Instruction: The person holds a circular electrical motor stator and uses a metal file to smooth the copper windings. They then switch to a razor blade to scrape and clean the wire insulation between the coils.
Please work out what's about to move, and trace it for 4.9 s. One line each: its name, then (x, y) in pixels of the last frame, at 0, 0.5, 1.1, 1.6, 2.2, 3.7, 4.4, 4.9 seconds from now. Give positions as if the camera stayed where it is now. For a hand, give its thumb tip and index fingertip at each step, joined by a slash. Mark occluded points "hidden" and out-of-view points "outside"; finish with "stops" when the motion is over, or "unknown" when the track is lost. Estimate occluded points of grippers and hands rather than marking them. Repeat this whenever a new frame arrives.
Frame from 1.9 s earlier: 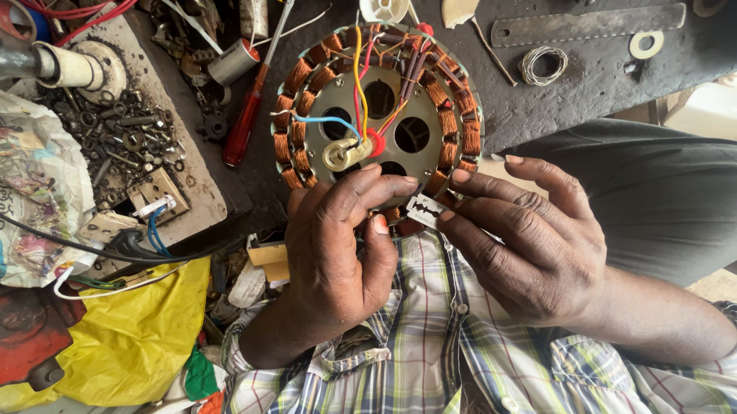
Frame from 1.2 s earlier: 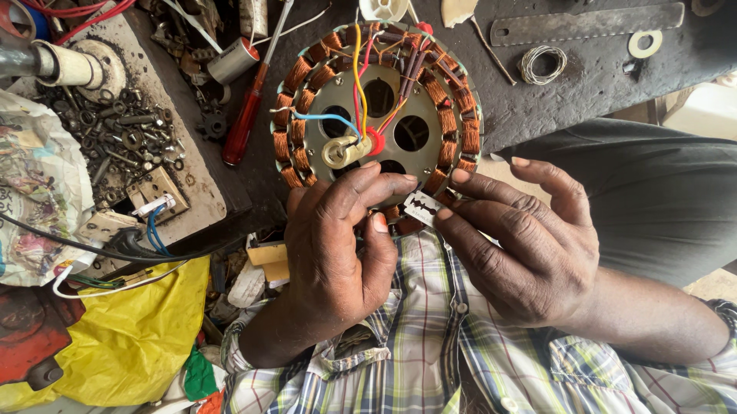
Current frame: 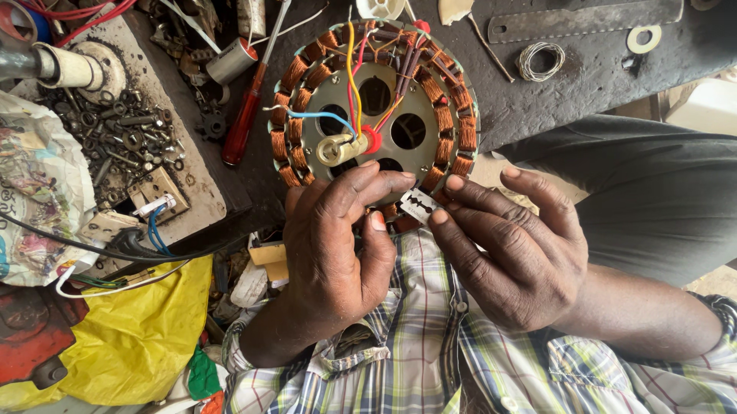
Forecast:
double-edge razor blade: (420, 207) (422, 209) (422, 210) (423, 208) (467, 246) (439, 213) (431, 209) (431, 208)
left hand: (380, 212)/(367, 163) (380, 214)/(369, 166) (380, 213)/(368, 166) (381, 215)/(368, 166) (394, 209)/(375, 155) (409, 193)/(377, 156) (400, 195)/(367, 160) (397, 195)/(366, 161)
right hand: (441, 235)/(434, 216) (440, 231)/(436, 219) (442, 231)/(438, 222) (443, 229)/(438, 220) (484, 264)/(486, 258) (460, 226)/(458, 211) (454, 221)/(449, 212) (454, 219)/(449, 211)

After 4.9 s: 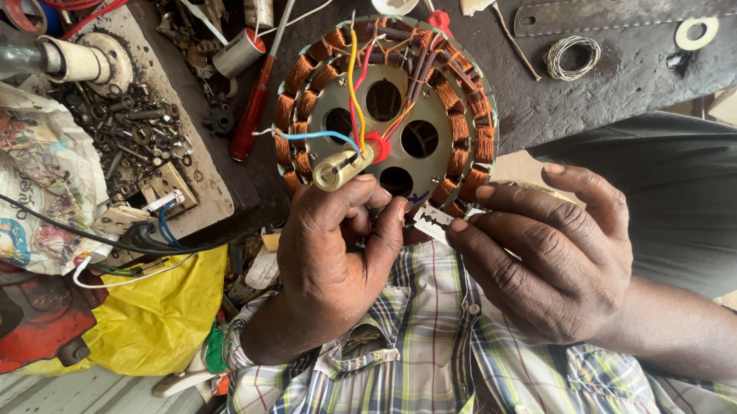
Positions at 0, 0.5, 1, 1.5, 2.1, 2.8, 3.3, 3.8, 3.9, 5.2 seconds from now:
left hand: (400, 207)/(365, 175) (402, 207)/(367, 177) (401, 208)/(365, 179) (401, 210)/(368, 183) (409, 215)/(389, 189) (420, 215)/(416, 193) (412, 215)/(388, 186) (414, 216)/(395, 190) (417, 217)/(398, 193) (402, 237)/(382, 208)

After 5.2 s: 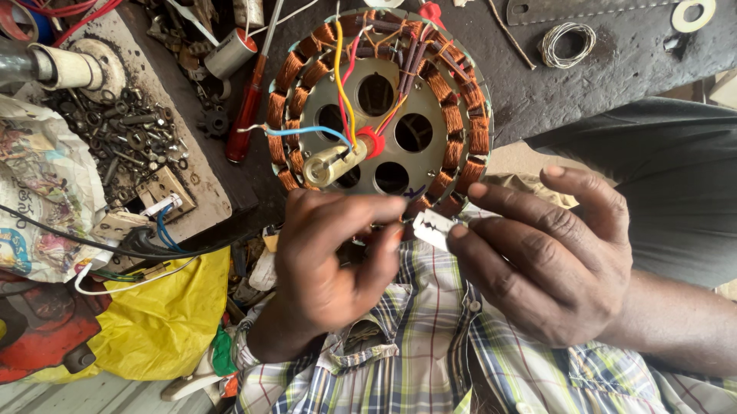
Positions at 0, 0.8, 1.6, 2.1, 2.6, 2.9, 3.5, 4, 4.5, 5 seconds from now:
copper-wound motor stator: (379, 120) (375, 128) (364, 140) (347, 141) (347, 143) (348, 141) (345, 143) (361, 153) (363, 150) (358, 145)
double-edge razor blade: (435, 229) (490, 248) (519, 248) (453, 227) (441, 214) (443, 212) (443, 211) (458, 200) (477, 201) (463, 199)
left hand: (395, 234)/(372, 205) (300, 136)/(281, 69) (301, 185)/(245, 124) (289, 199)/(217, 137) (290, 199)/(215, 138) (292, 201)/(217, 139) (288, 200)/(213, 144) (306, 224)/(217, 166) (305, 214)/(226, 162) (302, 214)/(223, 159)
right hand: (456, 242)/(453, 233) (489, 253)/(492, 242) (493, 248)/(497, 241) (469, 232)/(483, 231) (457, 221)/(464, 214) (459, 221)/(465, 213) (461, 219)/(464, 211) (460, 213)/(480, 192) (486, 211)/(503, 195) (464, 209)/(480, 199)

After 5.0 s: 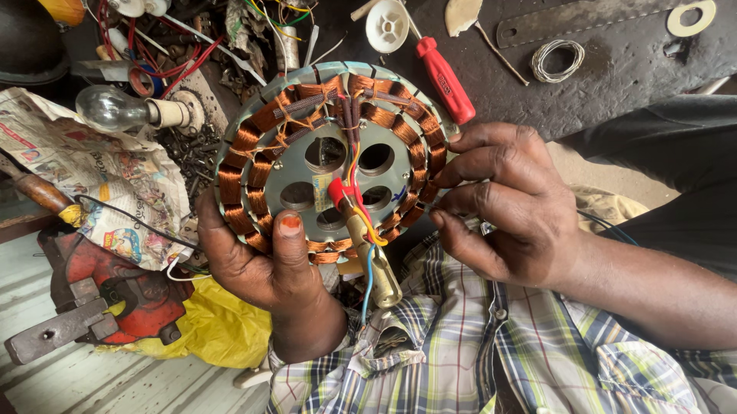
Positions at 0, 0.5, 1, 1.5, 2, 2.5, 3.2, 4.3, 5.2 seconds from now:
copper-wound motor stator: (332, 163) (331, 161) (334, 162) (332, 161) (330, 158) (332, 157) (335, 155) (335, 153) (342, 147)
double-edge razor blade: (433, 204) (428, 198) (426, 202) (431, 203) (427, 196) (430, 196) (428, 195) hidden (435, 182)
left hand: (286, 220)/(233, 181) (286, 217)/(229, 182) (288, 216)/(233, 177) (285, 213)/(233, 175) (284, 210)/(232, 171) (283, 203)/(238, 164) (287, 201)/(239, 164) (289, 197)/(241, 161) (289, 182)/(261, 148)
right hand: (436, 213)/(446, 203) (436, 205)/(444, 194) (437, 210)/(443, 196) (437, 211)/(450, 199) (432, 207)/(447, 198) (436, 207)/(451, 198) (430, 209)/(445, 198) (427, 204)/(437, 192) (442, 190)/(453, 175)

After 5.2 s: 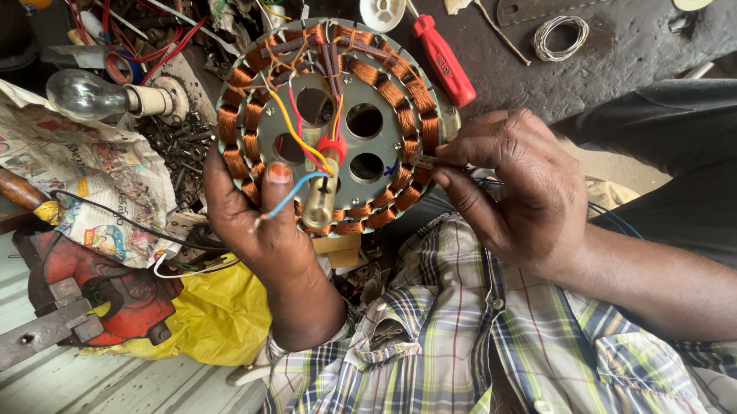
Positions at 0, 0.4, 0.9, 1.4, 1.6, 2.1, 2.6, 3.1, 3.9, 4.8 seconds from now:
copper-wound motor stator: (330, 129) (335, 124) (345, 123) (353, 123) (354, 129) (336, 134) (323, 138) (330, 136) (333, 133) (326, 133)
double-edge razor blade: (430, 163) (426, 159) (445, 156) (452, 158) (461, 159) (482, 157) (494, 154) (502, 157) (491, 160) (459, 187)
left hand: (275, 165)/(245, 130) (278, 154)/(260, 131) (283, 150)/(267, 122) (289, 145)/(273, 101) (290, 144)/(273, 97) (263, 160)/(235, 102) (361, 233)/(337, 206) (379, 221)/(360, 194) (381, 223)/(370, 189) (374, 211)/(358, 181)
right hand: (436, 172)/(448, 156) (432, 167)/(447, 154) (445, 169)/(459, 153) (461, 172)/(475, 158) (474, 175)/(488, 158) (487, 169)/(501, 157) (502, 166)/(519, 159) (509, 169)/(524, 161) (501, 174)/(512, 159) (468, 197)/(475, 171)

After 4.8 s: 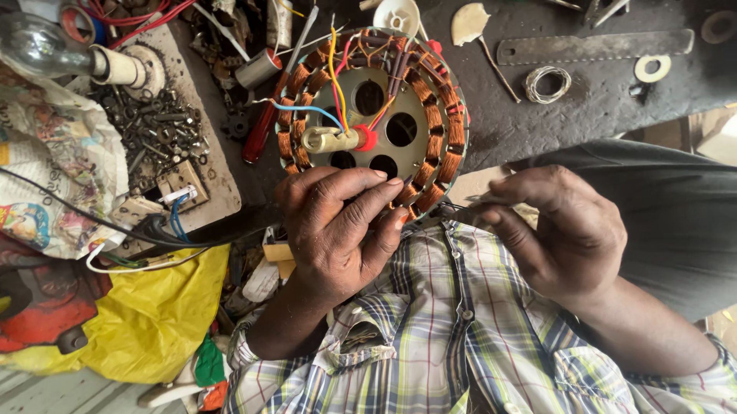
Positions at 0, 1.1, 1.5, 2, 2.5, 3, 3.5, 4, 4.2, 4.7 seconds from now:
copper-wound motor stator: (371, 129) (371, 120) (369, 123) (380, 116) (380, 120) (373, 122) (369, 123) (370, 126) (372, 126) (376, 118)
double-edge razor blade: (484, 200) (416, 183) (413, 185) (508, 162) (586, 142) (507, 165) (501, 179) (470, 197) (453, 188) (426, 186)
left hand: (404, 212)/(395, 181) (410, 214)/(398, 183) (411, 217)/(398, 183) (418, 210)/(406, 177) (416, 209)/(412, 181) (410, 208)/(406, 177) (404, 208)/(402, 180) (407, 210)/(400, 182) (408, 210)/(401, 181) (410, 207)/(403, 177)
right hand: (490, 209)/(503, 187) (429, 189)/(432, 173) (433, 191)/(430, 175) (440, 195)/(443, 179) (569, 147)/(577, 130) (518, 176)/(523, 167) (510, 187)/(509, 172) (477, 204)/(485, 185) (464, 196)/(474, 181) (432, 190)/(440, 181)

